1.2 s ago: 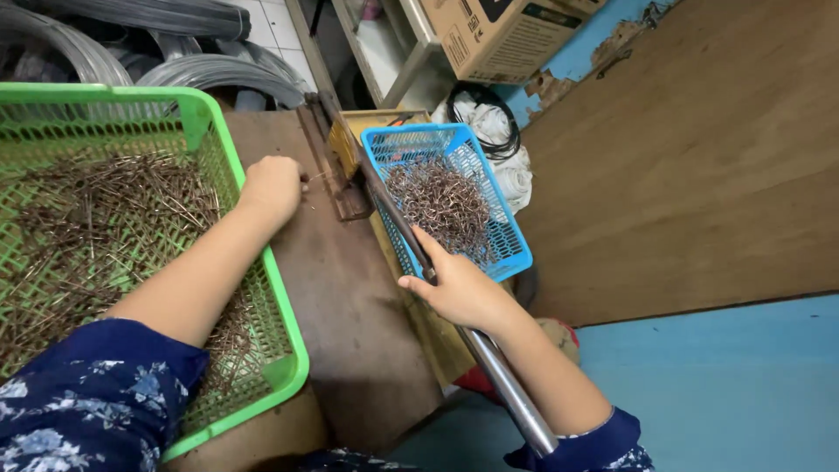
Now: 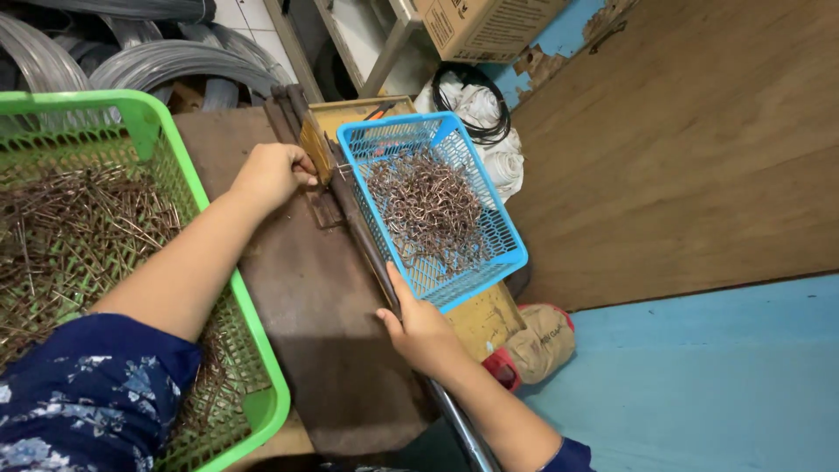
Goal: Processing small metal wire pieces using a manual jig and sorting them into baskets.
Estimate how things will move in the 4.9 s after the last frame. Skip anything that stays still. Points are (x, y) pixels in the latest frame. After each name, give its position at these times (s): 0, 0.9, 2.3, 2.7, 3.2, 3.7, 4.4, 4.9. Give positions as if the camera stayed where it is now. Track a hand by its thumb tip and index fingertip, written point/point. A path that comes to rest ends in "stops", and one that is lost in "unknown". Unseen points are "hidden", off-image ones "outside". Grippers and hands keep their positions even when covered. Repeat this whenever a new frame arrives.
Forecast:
long steel jig lever: (391, 288) (391, 288) (382, 279) (392, 290) (442, 264) (390, 287) (387, 287) (388, 268)
small copper wire piece: hidden hidden (326, 185) (312, 181) (319, 213) hidden hidden hidden
left hand: (314, 183)/(313, 174) (448, 257)/(439, 218) (319, 183)/(309, 174) (294, 178)/(300, 182) (307, 209)/(300, 212) (330, 165)/(330, 145) (214, 300)/(198, 269) (205, 325)/(166, 274)
right hand: (383, 314)/(388, 266) (380, 320)/(394, 284) (383, 321)/(384, 266) (386, 327)/(385, 264) (430, 274)/(417, 218) (391, 324)/(389, 265) (384, 324)/(389, 270) (390, 305)/(395, 255)

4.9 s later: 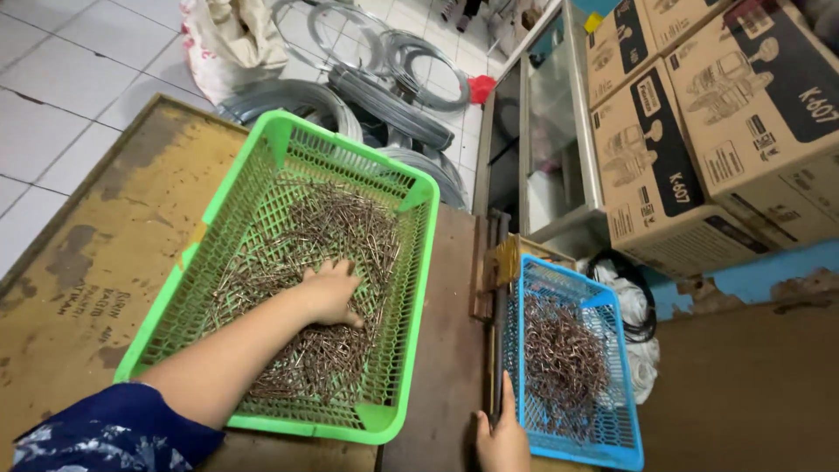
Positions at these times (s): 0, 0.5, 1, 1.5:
left hand: (365, 330)/(361, 282) (351, 318)/(364, 295) (352, 288)/(359, 237) (326, 270)/(342, 255)

